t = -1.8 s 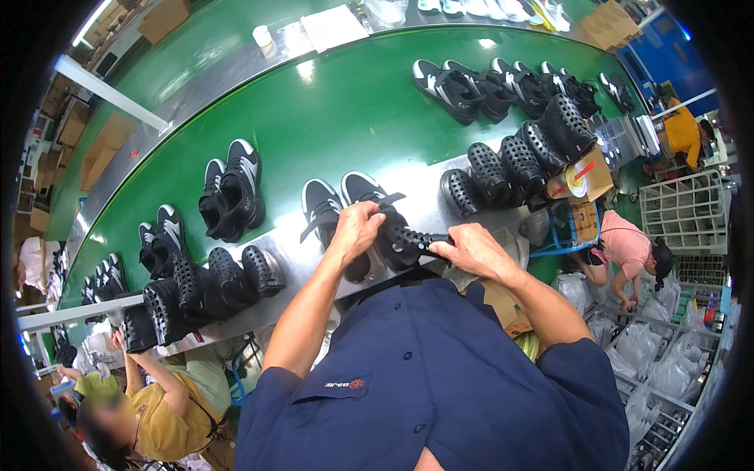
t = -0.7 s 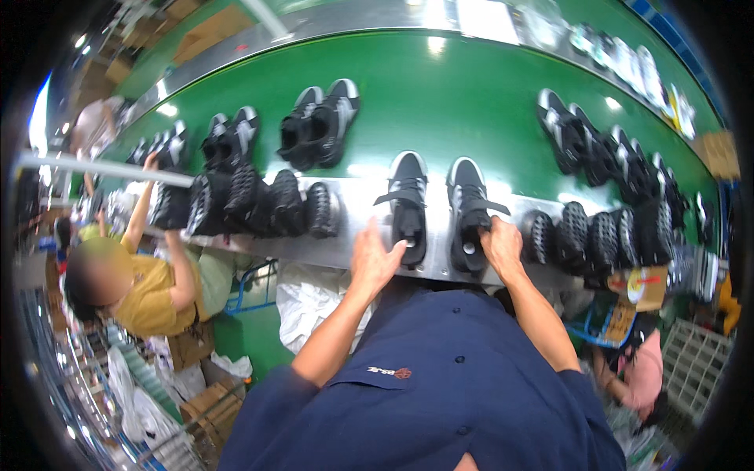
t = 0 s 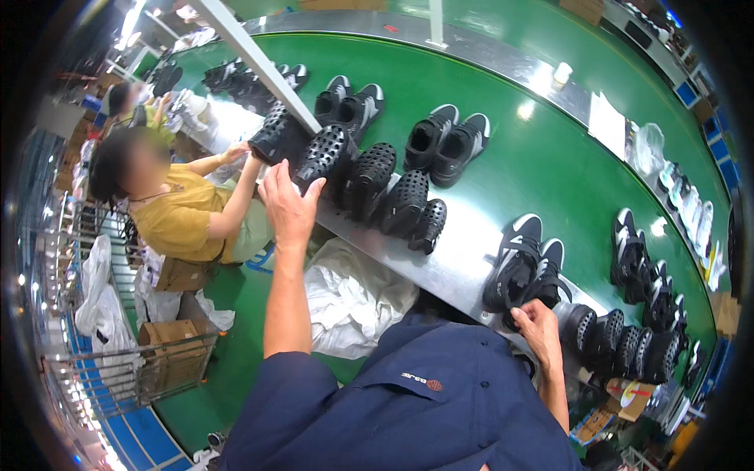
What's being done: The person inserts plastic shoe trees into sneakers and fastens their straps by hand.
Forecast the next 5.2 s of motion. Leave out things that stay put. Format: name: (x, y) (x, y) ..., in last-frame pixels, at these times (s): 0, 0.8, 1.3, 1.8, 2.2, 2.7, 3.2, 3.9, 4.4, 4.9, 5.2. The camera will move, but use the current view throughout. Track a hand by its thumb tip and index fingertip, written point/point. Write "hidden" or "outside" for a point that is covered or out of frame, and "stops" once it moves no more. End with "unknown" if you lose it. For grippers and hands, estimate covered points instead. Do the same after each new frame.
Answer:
black and white strap sneaker: (514, 261) (514, 261) (514, 261) (524, 249) (515, 246) (503, 250) (505, 250) (489, 166) (478, 166) stops
black and white strap sneaker: (542, 278) (550, 280) (550, 280) (550, 280) (550, 280) (550, 280) (550, 280) (514, 195) (507, 180) stops
black and white strap sneaker: (624, 250) (624, 250) (624, 250) (624, 250) (624, 250) (624, 250) (624, 250) (624, 250) (604, 232) (555, 235) (516, 249)
black and white strap sneaker: (640, 268) (640, 268) (640, 268) (640, 268) (640, 268) (640, 268) (640, 268) (640, 268) (622, 248) (577, 261) (542, 281)
black perforated plastic shoe tree: (320, 157) (495, 306) (503, 323) (514, 304) (496, 284) hidden hidden hidden hidden hidden hidden
left hand: (315, 183)/(291, 168) (515, 274)/(516, 261) (512, 287)/(510, 286) (509, 275)/(513, 266) (509, 261)/(512, 252) (485, 265)/(489, 243) (483, 306)/(500, 284) (490, 228)/(490, 214) (452, 257)/(453, 244) (530, 269)/(535, 239) (493, 265)/(497, 252)
right hand: (516, 311)/(522, 317) (514, 298)/(506, 289) (508, 342)/(529, 339) (524, 319)/(536, 324) (501, 278)/(506, 275) (507, 274)/(519, 265) (534, 312)/(551, 308) (584, 272)/(593, 274) (606, 258)/(616, 264) (562, 270)/(564, 270) (528, 306)/(530, 303)

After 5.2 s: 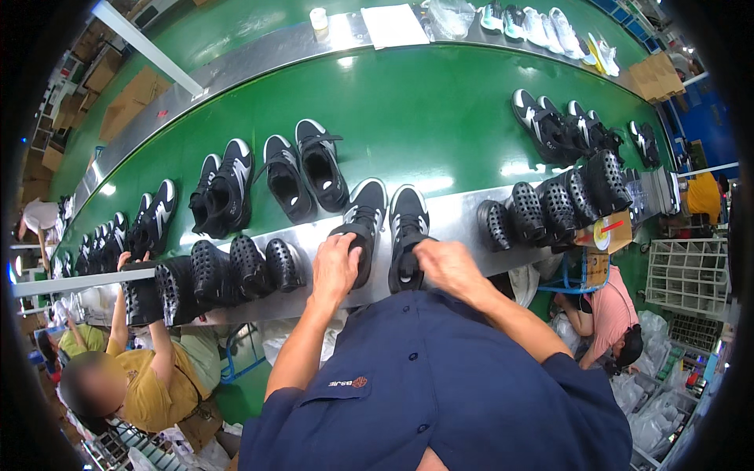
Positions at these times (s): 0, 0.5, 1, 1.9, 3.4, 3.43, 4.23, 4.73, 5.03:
black and white strap sneaker: (409, 232) (412, 236) (411, 254) (413, 224) (425, 223) (422, 223) (414, 222) stops
black perforated plastic shoe tree: (174, 290) (174, 290) (174, 290) (174, 290) (174, 290) (174, 290) (174, 290) (172, 290) (151, 291)
left hand: (362, 249)/(356, 235) (404, 253)/(402, 245) (406, 211)/(394, 222) (405, 236)/(404, 227) (427, 246)/(420, 203) (429, 250)/(417, 202) (389, 255)/(371, 245) (181, 310)/(158, 316) (182, 330)/(155, 336)
right hand: (420, 258)/(422, 252) (417, 258)/(418, 237) (415, 231)/(422, 216) (525, 221)/(536, 215) (445, 251)/(457, 235) (446, 250)/(458, 237) (425, 242)/(442, 236) (416, 269)/(424, 267) (375, 262)/(378, 242)

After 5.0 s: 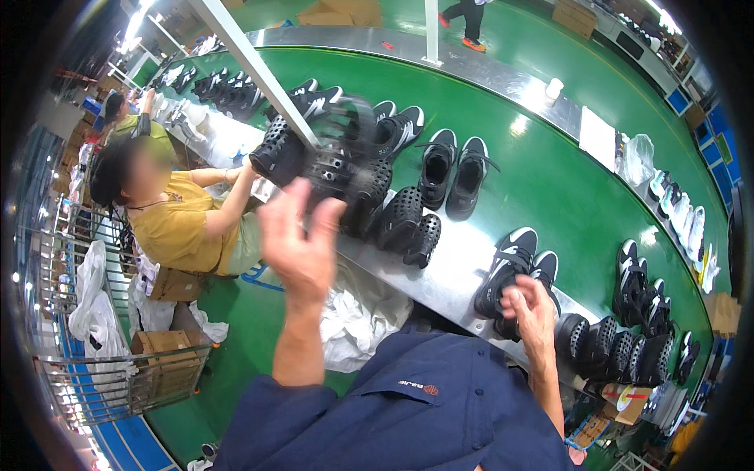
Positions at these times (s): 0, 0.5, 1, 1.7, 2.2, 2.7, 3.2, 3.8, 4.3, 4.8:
black and white strap sneaker: (505, 271) (505, 271) (505, 271) (512, 259) (503, 257) (498, 258) (498, 259) (482, 279) (483, 301) (490, 305)
black perforated plastic shoe tree: (339, 151) (482, 314) (497, 326) (507, 321) (494, 283) hidden hidden hidden hidden hidden
left hand: (342, 205)/(307, 184) (511, 290)/(517, 269) (497, 287)/(498, 278) (497, 286)/(503, 279) (499, 267)/(500, 262) (482, 276)/(495, 251) (498, 274)/(500, 272) (441, 304)/(436, 274) (441, 293)/(471, 261) (454, 286)/(494, 265)
right hand: (511, 292)/(515, 281) (488, 321)/(476, 297) (506, 342)/(524, 346) (516, 331)/(534, 339) (481, 294)/(506, 290) (499, 289)/(509, 290) (494, 295)/(499, 297) (469, 324)/(469, 326) (501, 321)/(504, 318) (504, 310)/(508, 312)

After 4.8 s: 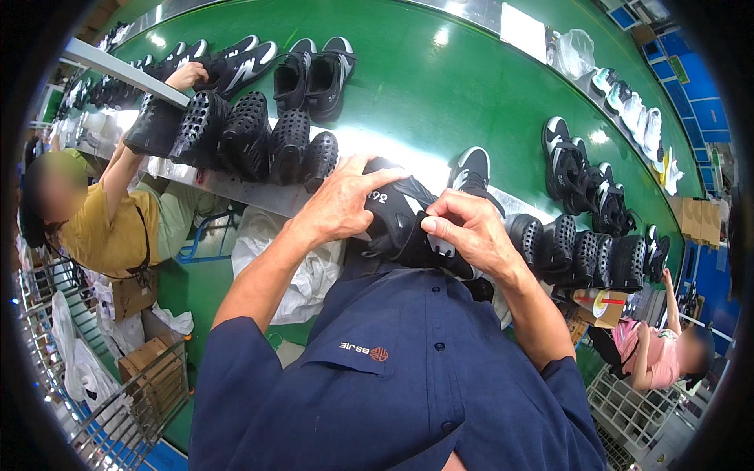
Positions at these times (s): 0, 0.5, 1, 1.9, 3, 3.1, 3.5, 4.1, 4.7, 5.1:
black and white strap sneaker: (406, 221) (409, 224) (405, 233) (392, 175) (405, 177) stops
black and white strap sneaker: (471, 185) (471, 185) (471, 185) (471, 185) (466, 205) (465, 204) (460, 203) (453, 202) (468, 207) (461, 209)
left hand: (363, 206)/(404, 173) (362, 214)/(412, 181) (360, 223)/(397, 186) (376, 201)/(368, 183) (437, 209)/(422, 219) (436, 207)/(422, 217) (430, 205)/(418, 216) (429, 204)/(419, 214) (445, 223)/(443, 215) (413, 237)/(420, 224)
right hand: (423, 225)/(431, 226) (414, 220)/(424, 221) (407, 216)/(419, 213) (396, 199)/(405, 193) (481, 208)/(473, 216) (475, 205)/(469, 213) (465, 215)/(465, 221) (449, 222)/(448, 229) (457, 241)/(473, 238) (459, 237)/(471, 238)

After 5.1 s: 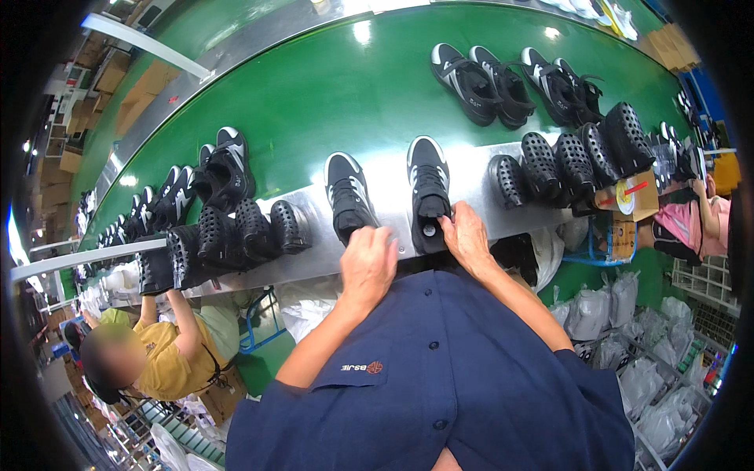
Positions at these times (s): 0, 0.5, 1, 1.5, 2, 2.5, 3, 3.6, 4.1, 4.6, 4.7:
black and white strap sneaker: (350, 198) (345, 193) (290, 132) (290, 132) (287, 137) (273, 128) (254, 145) stops
black and white strap sneaker: (429, 191) (386, 186) (334, 127) (334, 127) (330, 121) (310, 125) (286, 136) stops
black and white strap sneaker: (463, 84) (463, 84) (463, 84) (453, 81) (403, 161) (391, 185) (378, 172) stops
black and white strap sneaker: (502, 86) (502, 86) (493, 75) (486, 75) (449, 154) (442, 173) (421, 168) (439, 210) (428, 172) (430, 181) (433, 179)
left hand: (392, 246)/(389, 232) (395, 251)/(391, 228) (332, 177)/(322, 150) (337, 275)/(330, 265) (354, 175)/(333, 140) (303, 175)/(292, 158) (425, 199)/(422, 188) (434, 173)/(418, 176) (419, 191)/(419, 181) stops
right hand: (444, 217)/(456, 211) (411, 212)/(418, 201) (499, 109)/(505, 108) (479, 101)/(489, 94) (455, 185)/(466, 183) (433, 213)/(439, 215) (438, 196)/(445, 174) (447, 186)/(463, 193) (439, 195)/(450, 188) (593, 177)/(615, 180) (595, 177)/(614, 182)

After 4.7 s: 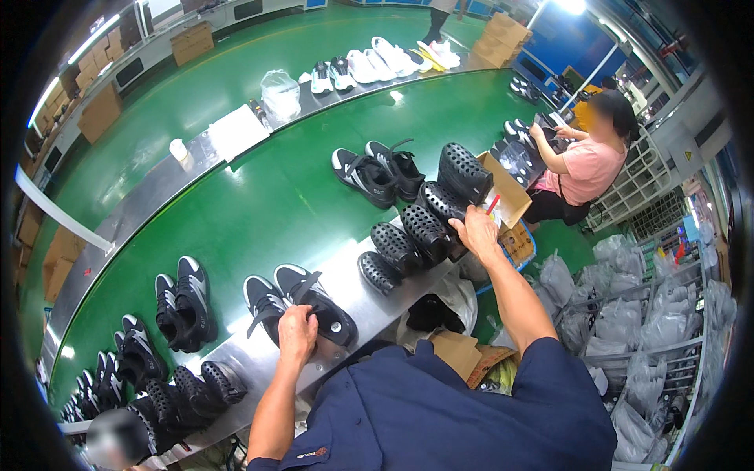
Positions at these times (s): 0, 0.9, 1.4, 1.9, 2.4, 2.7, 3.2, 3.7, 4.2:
black and white strap sneaker: (315, 303) (315, 289) (320, 287) (315, 292) (305, 299) stops
black perforated plastic shoe tree: (443, 203) (338, 299) hidden hidden hidden hidden hidden hidden hidden
black perforated plastic shoe tree: (148, 428) (148, 428) (148, 428) (148, 428) (148, 428) (133, 427) (283, 381) (312, 362) (321, 353)
left hand: (311, 318)/(307, 310) (333, 295)/(334, 289) (319, 302)/(290, 285) (298, 332)/(279, 321) (162, 442)/(150, 450) (157, 449)/(141, 456) (256, 355)/(241, 329) (278, 327)/(280, 326) (286, 322)/(282, 318)
right hand: (449, 222)/(469, 214) (333, 314)/(345, 305) (345, 294)/(351, 286) (331, 301)/(341, 290) (336, 328)/(341, 323) (309, 348)/(311, 338) (282, 384)/(280, 382) (321, 381)/(336, 354) (332, 356)/(350, 337)

